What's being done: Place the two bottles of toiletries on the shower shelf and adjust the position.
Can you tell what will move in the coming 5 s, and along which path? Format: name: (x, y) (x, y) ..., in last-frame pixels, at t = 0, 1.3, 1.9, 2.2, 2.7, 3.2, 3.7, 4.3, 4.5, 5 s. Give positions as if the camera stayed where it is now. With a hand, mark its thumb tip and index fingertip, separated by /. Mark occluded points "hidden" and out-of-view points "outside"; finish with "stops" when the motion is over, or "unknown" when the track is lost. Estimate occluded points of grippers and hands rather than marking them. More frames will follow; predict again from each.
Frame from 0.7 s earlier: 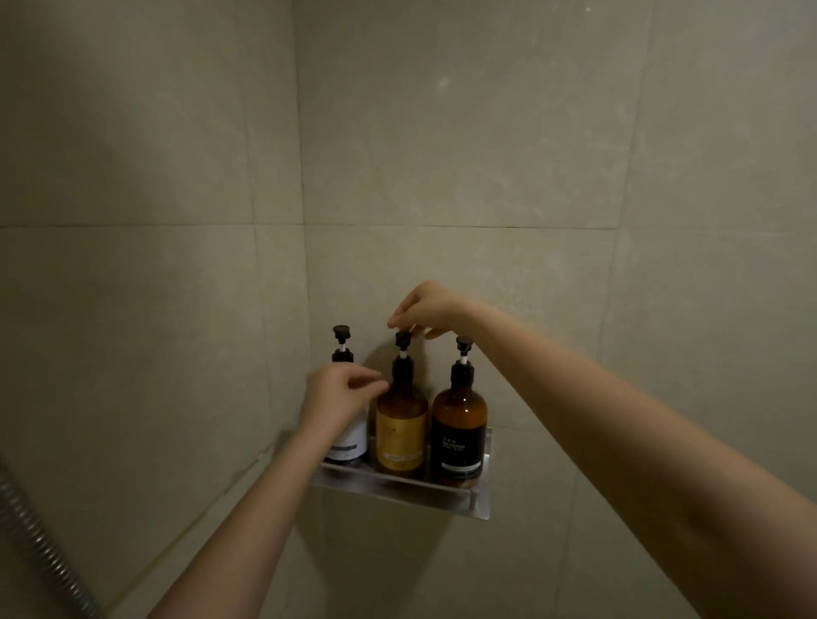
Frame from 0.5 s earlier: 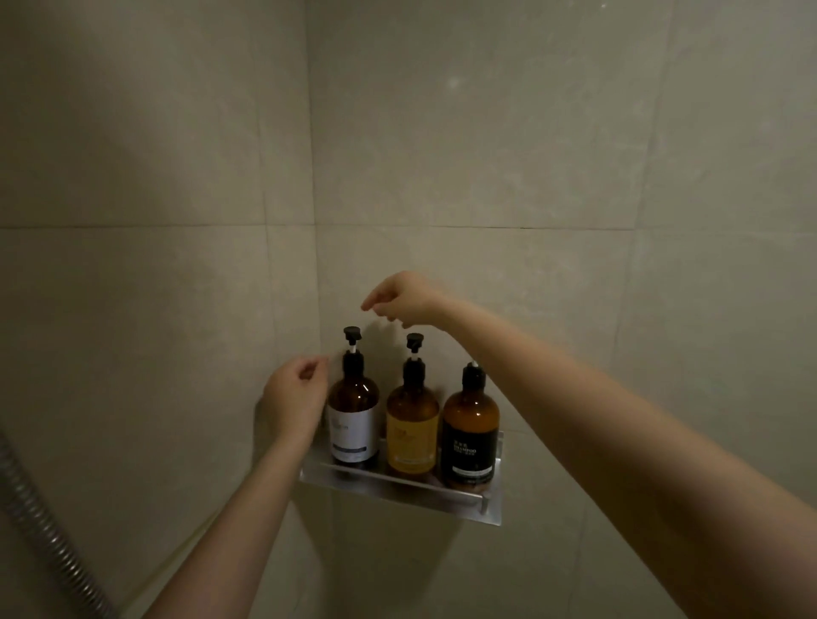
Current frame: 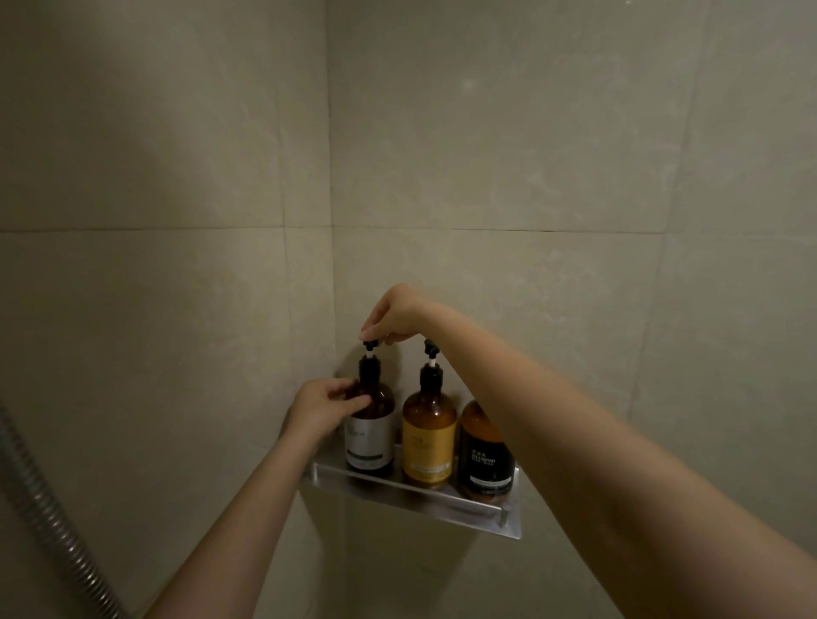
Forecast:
amber pump bottle with white label: (369, 422) (372, 427) (377, 428) (379, 426) (379, 426) (381, 425) (398, 417) stops
left hand: (367, 399)/(352, 379) (356, 401)/(358, 384) (361, 399)/(360, 381) (362, 395)/(360, 378) (363, 400)/(358, 382) (363, 396)/(353, 380) (443, 407)/(429, 391) (480, 429)/(469, 384) (478, 429)/(470, 388) (420, 395)/(403, 374)
right hand: (360, 333)/(366, 330) (504, 453)/(518, 418) (471, 460)/(499, 413) (480, 472)/(498, 413) (484, 470)/(499, 412) (524, 413)/(515, 384) (473, 336)/(476, 341) (500, 358)/(495, 372) (499, 394)/(491, 398) (508, 317)/(498, 307)

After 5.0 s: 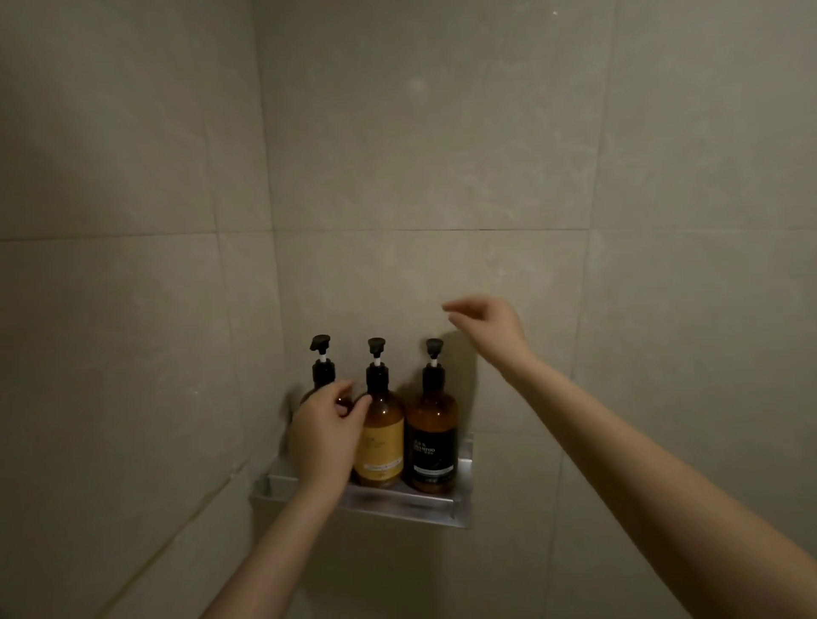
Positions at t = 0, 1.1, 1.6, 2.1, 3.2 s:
amber pump bottle with white label: (317, 394) (317, 394) (319, 427) (327, 425) (326, 425)
left hand: (368, 396)/(351, 376) (310, 384)/(298, 374) (320, 403)/(308, 388) (301, 384)/(305, 391) (310, 407)/(303, 387)
right hand: (451, 314)/(442, 304) (324, 326)/(324, 317) (306, 340)/(311, 339) (422, 233)/(409, 241) (436, 445)/(454, 405)

